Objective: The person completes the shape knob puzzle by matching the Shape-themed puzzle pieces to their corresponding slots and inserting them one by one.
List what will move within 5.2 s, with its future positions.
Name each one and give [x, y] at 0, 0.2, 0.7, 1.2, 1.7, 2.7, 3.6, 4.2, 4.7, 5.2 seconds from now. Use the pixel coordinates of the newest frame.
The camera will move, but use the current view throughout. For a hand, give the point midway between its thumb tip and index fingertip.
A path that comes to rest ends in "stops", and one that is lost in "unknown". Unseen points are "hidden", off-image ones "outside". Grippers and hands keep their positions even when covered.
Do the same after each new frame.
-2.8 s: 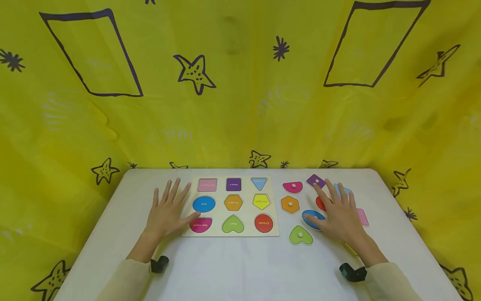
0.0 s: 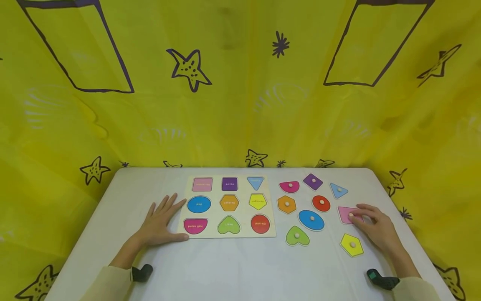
pink rectangle puzzle piece: [351, 216] [350, 216] [351, 215] [350, 215] [350, 214] [314, 177] [254, 172] [217, 177] [204, 184] [201, 186]
right hand: [355, 214] [355, 214] [355, 214] [355, 214] [355, 212] [318, 177] [258, 172] [220, 178] [207, 184] [204, 186]

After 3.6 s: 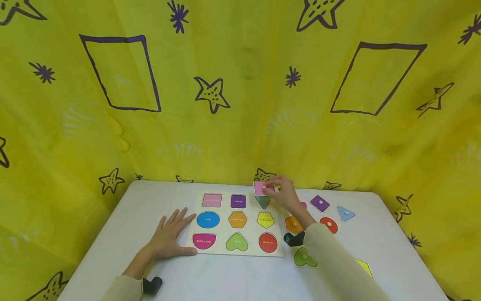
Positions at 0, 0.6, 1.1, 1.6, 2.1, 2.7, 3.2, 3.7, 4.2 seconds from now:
pink rectangle puzzle piece: [264, 188] [228, 192] [214, 198] stops
right hand: [267, 189] [230, 193] [216, 198] [214, 200] [213, 200] [219, 200] [241, 200] [268, 199] [298, 197]

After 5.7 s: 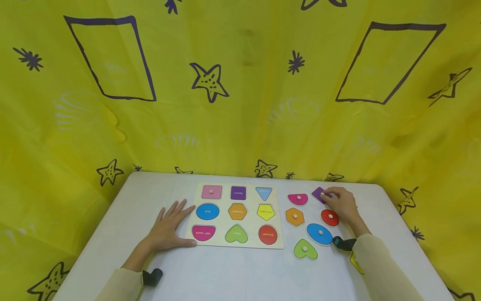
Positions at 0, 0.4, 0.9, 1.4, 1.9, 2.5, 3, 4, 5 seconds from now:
purple square puzzle piece: [322, 195] [322, 195] [322, 195] [321, 191] [314, 186] [299, 183] [275, 184] [239, 192] [238, 193]
right hand: [326, 195] [326, 196] [327, 195] [326, 191] [319, 185] [304, 184] [278, 184] [242, 190] [241, 193]

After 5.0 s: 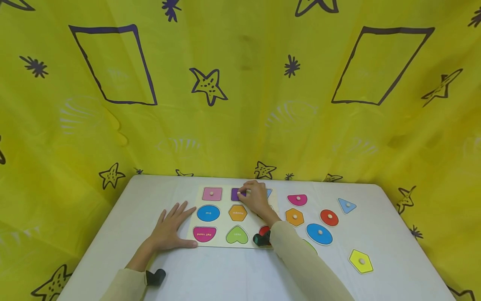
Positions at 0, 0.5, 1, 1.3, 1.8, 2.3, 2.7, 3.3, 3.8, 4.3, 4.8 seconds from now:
right hand: [241, 194] [241, 194] [241, 194] [242, 193] [254, 190] [270, 190] [293, 192] [329, 194] [343, 198] [350, 203] [351, 206]

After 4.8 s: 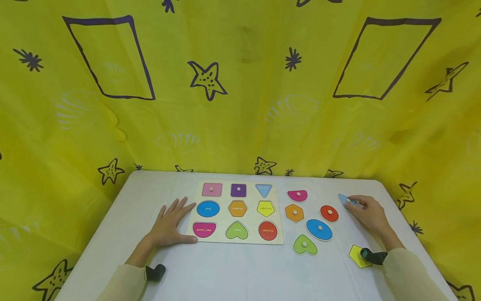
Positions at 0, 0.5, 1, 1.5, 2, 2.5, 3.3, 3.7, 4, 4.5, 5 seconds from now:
light blue triangle puzzle piece: [347, 201] [348, 201] [347, 200] [345, 201] [338, 192] [323, 184] [292, 179] [279, 179] [270, 183] [264, 188] [264, 189]
right hand: [352, 202] [352, 202] [353, 203] [352, 201] [342, 193] [328, 184] [297, 179] [284, 180] [275, 183] [269, 187] [268, 188]

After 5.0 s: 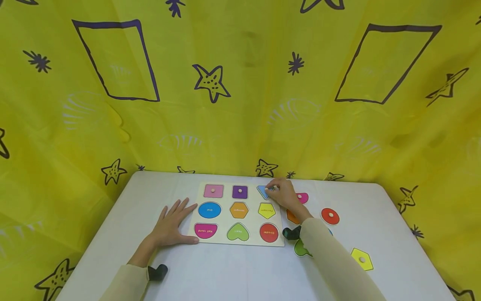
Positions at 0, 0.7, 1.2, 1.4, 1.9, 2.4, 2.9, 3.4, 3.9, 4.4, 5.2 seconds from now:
right hand: [269, 190] [269, 191] [268, 191] [268, 191] [277, 187] [298, 197] [319, 213] [322, 228] [323, 232] [324, 233] [325, 228]

